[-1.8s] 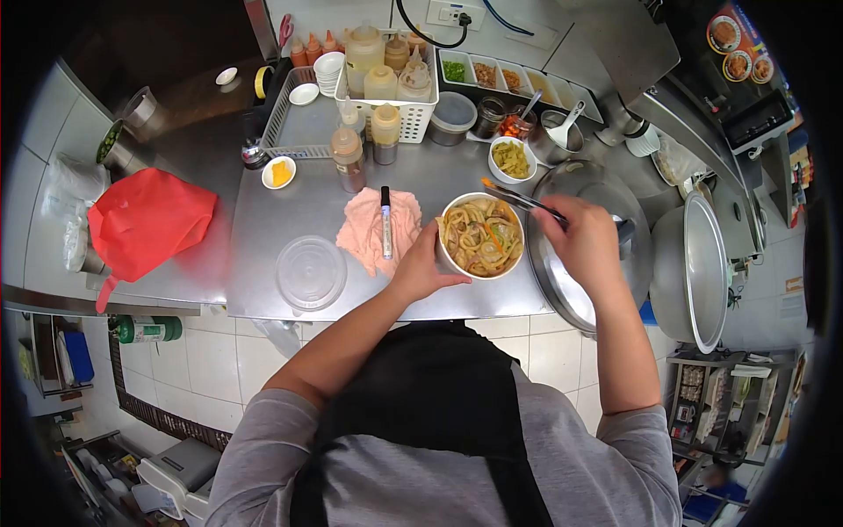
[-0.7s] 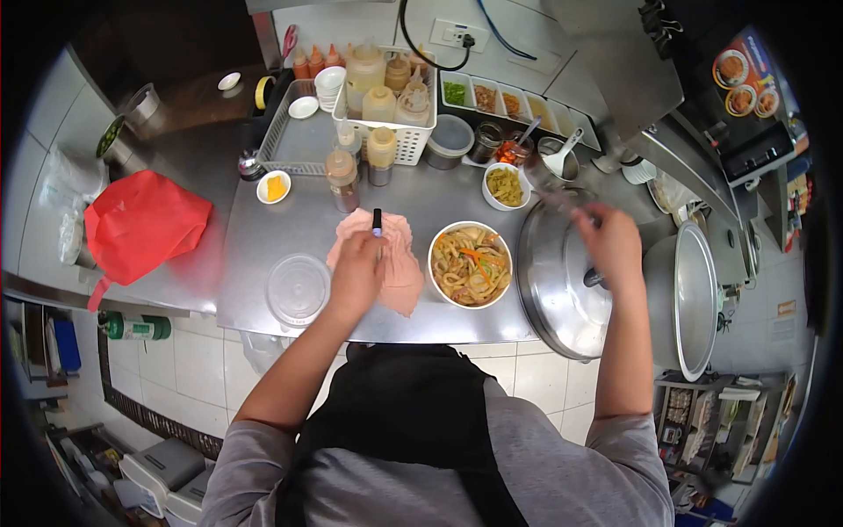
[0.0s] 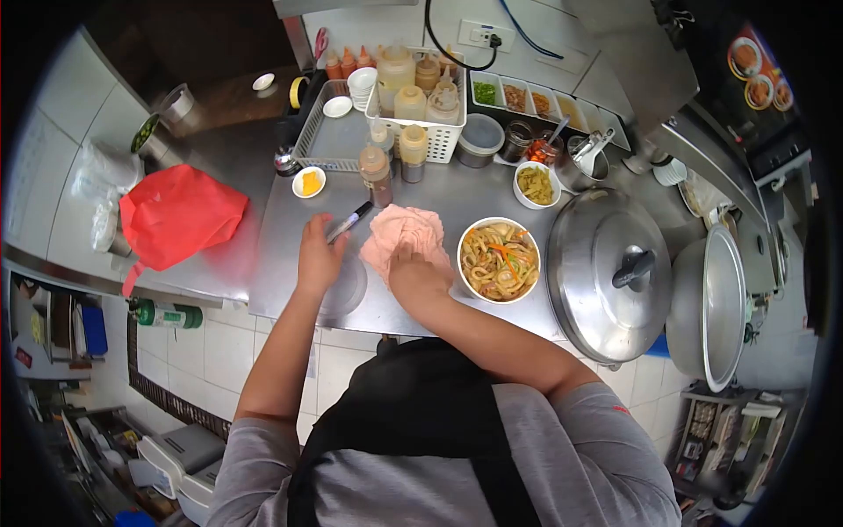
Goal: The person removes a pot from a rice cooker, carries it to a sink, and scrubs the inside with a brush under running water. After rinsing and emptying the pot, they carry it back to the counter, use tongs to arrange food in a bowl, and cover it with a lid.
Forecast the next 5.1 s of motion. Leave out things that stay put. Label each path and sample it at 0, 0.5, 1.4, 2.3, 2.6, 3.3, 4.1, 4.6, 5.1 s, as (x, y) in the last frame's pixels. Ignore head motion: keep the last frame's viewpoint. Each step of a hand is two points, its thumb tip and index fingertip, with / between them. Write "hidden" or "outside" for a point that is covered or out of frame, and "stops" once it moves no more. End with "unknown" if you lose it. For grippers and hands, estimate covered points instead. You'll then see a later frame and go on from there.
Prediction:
white paper bowl of noodles: (498, 260) (498, 260) (496, 260) (483, 257) (474, 253) (475, 247) (470, 263) (473, 251) (477, 242)
marker pen with black cap: (348, 223) (332, 204) stops
pink cloth: (406, 241) (487, 342) (548, 264) (520, 288) (505, 289) (506, 285) (513, 285) (500, 295) (494, 291)
left hand: (348, 238)/(333, 217) (399, 277)/(393, 246) (489, 298)/(470, 233) (476, 305)/(438, 247) (484, 292)/(443, 227) (462, 295)/(420, 238) (471, 304)/(431, 225) (480, 297)/(427, 238) (483, 297)/(435, 230)
right hand: (405, 272)/(404, 263) (543, 322)/(538, 316) (538, 270)/(532, 265) (524, 266)/(521, 250) (503, 281)/(512, 252) (545, 254)/(520, 224) (537, 287)/(516, 253) (537, 261)/(512, 234) (544, 249)/(515, 224)

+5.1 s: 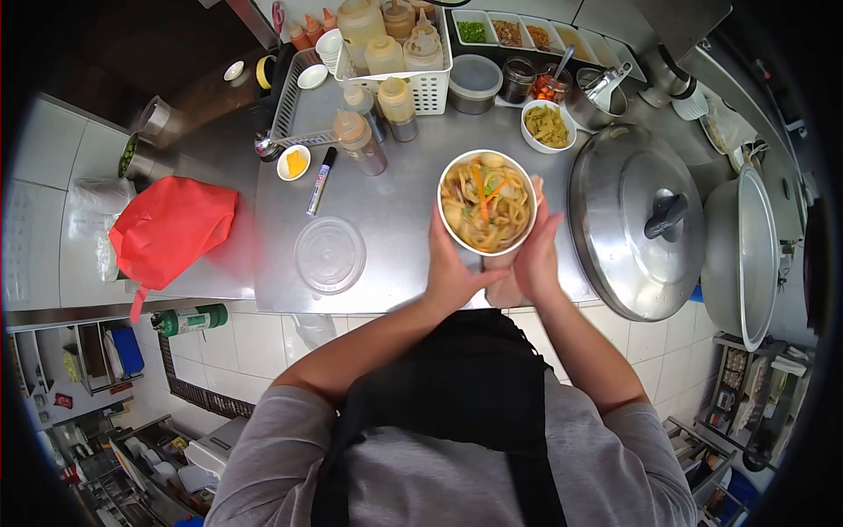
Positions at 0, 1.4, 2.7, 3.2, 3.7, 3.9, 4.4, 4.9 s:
white paper bowl of noodles: (486, 202) (473, 195) (458, 220) (427, 212) (416, 241) (415, 238) (242, 255) (247, 257)
pink cloth: (506, 273) (503, 248) (491, 260) (485, 240) (448, 293) (471, 294) (444, 234) (444, 234)
clear round plastic lid: (329, 254) (329, 254) (329, 254) (329, 254) (329, 254) (329, 254) (329, 254) (295, 295)
left hand: (500, 264)/(435, 194) (478, 249)/(414, 197) (459, 274)/(412, 231) (399, 154)/(417, 154) (368, 213)/(368, 233) (348, 214)/(352, 232) (195, 263)/(214, 271) (206, 241)/(225, 229)
right hand: (566, 205)/(528, 175) (559, 182)/(513, 161) (538, 208)/(497, 179) (493, 140)/(452, 143) (498, 248)/(458, 221) (475, 198)/(422, 206) (353, 318)/(339, 296) (269, 305)/(276, 304)

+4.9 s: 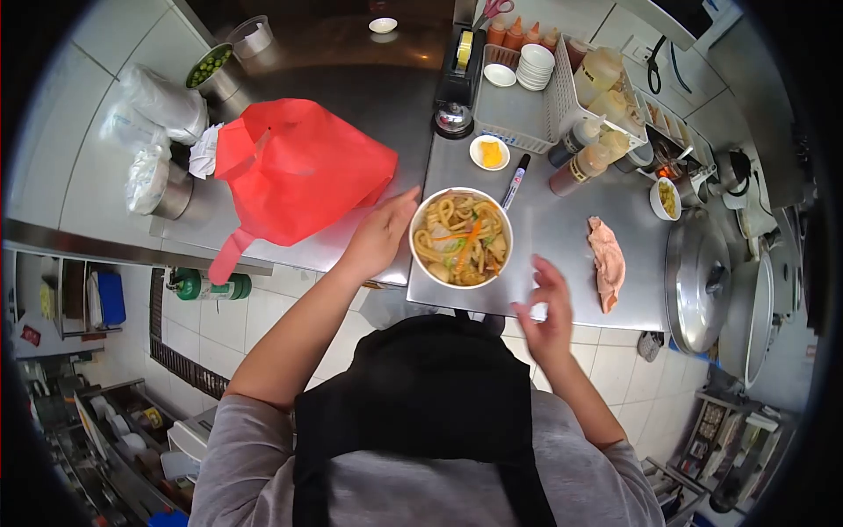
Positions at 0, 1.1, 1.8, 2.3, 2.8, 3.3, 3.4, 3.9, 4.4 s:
white paper bowl of noodles: (461, 237) (456, 234) (466, 237) (478, 248) (481, 247) (479, 248) (481, 248) (480, 266) (479, 262)
clear round plastic lid: (507, 292) (462, 237) (469, 241) (477, 252) (479, 251) (476, 251) (478, 252) (478, 271) (477, 267)
left hand: (409, 200)/(416, 193) (428, 196)/(442, 188) (445, 200)/(450, 163) (470, 195)/(469, 169) (480, 197)/(490, 194) (484, 201)/(492, 203) (483, 201)/(490, 193) (470, 223)/(481, 212) (467, 213)/(478, 204)
right hand: (512, 299)/(529, 300) (450, 239)/(487, 184) (511, 236)/(522, 217) (507, 219)/(510, 210) (513, 213)/(508, 199) (510, 216)/(505, 205) (511, 211)/(509, 198) (502, 232)/(495, 211) (501, 222)/(495, 206)

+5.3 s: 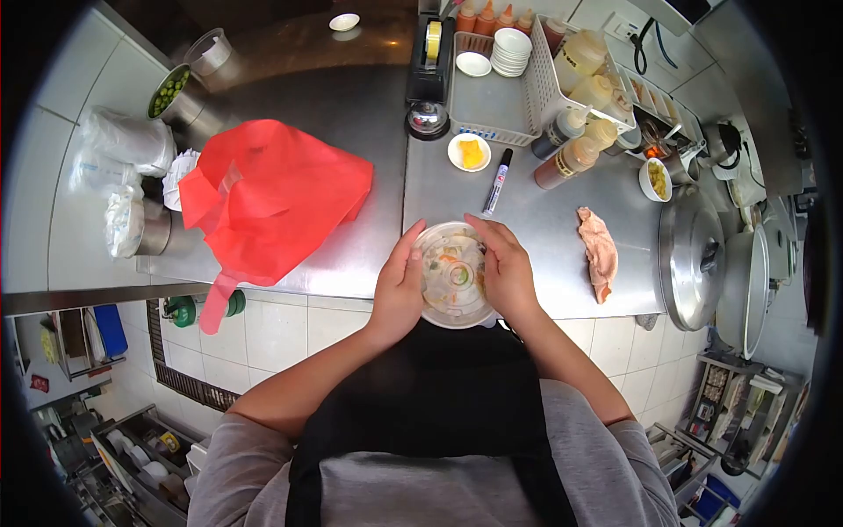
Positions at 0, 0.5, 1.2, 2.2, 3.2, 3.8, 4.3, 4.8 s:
white paper bowl of noodles: (456, 274) (454, 275) (451, 276) (455, 278) (456, 284) (452, 282) (455, 283) (449, 291)
clear round plastic lid: (456, 273) (454, 274) (451, 280) (455, 279) (456, 285) (452, 282) (455, 283) (449, 291)
left hand: (422, 249)/(423, 223) (417, 242)/(429, 224) (426, 252)/(436, 217) (424, 237)/(439, 219) (429, 241)/(449, 221) (423, 244)/(437, 220) (425, 241)/(439, 222) (437, 243)/(452, 224)
right hand: (490, 247)/(469, 213) (482, 248)/(456, 211) (496, 254)/(469, 226) (488, 252)/(464, 214) (494, 253)/(472, 220) (487, 251)/(463, 220) (487, 253)/(471, 223) (478, 265)/(473, 239)

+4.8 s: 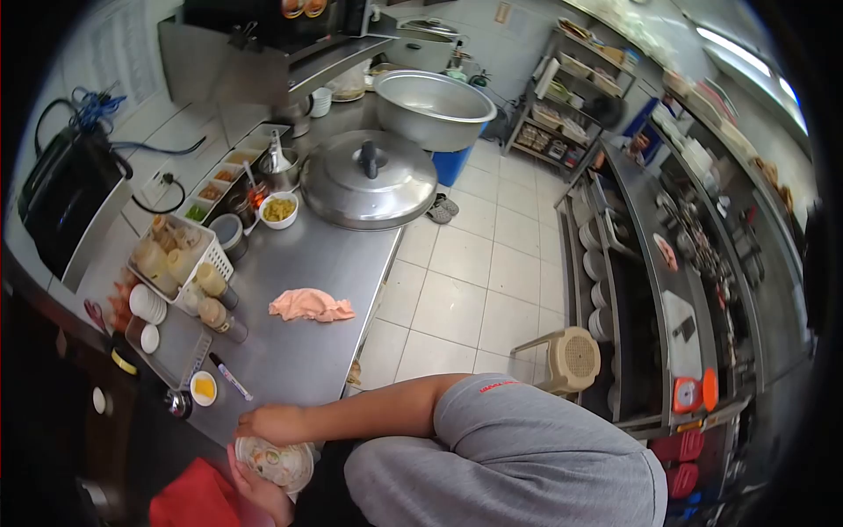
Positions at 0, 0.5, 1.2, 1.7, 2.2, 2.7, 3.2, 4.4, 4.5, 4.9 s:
white paper bowl of noodles: (275, 462) (273, 460) (276, 456) (276, 458) (253, 445) (242, 461) (257, 468) (285, 446) (282, 443) (282, 435)
clear round plastic lid: (275, 462) (273, 460) (275, 455) (274, 456) (252, 444) (241, 460) (256, 467) (285, 446) (282, 443) (282, 435)
left hand: (236, 459)/(231, 440) (234, 455)/(240, 441) (291, 467)/(280, 448) (309, 470)/(299, 449) (280, 473)/(276, 457) (227, 474)/(216, 460) (227, 471)/(217, 456) (248, 437)/(252, 434) stops
right hand: (259, 438)/(241, 433) (259, 437)/(240, 433) (258, 434)/(239, 437) (250, 425)/(237, 432) (254, 419)/(223, 413) (217, 459)/(197, 456) (232, 442)/(215, 450) (257, 425)/(256, 421) stops

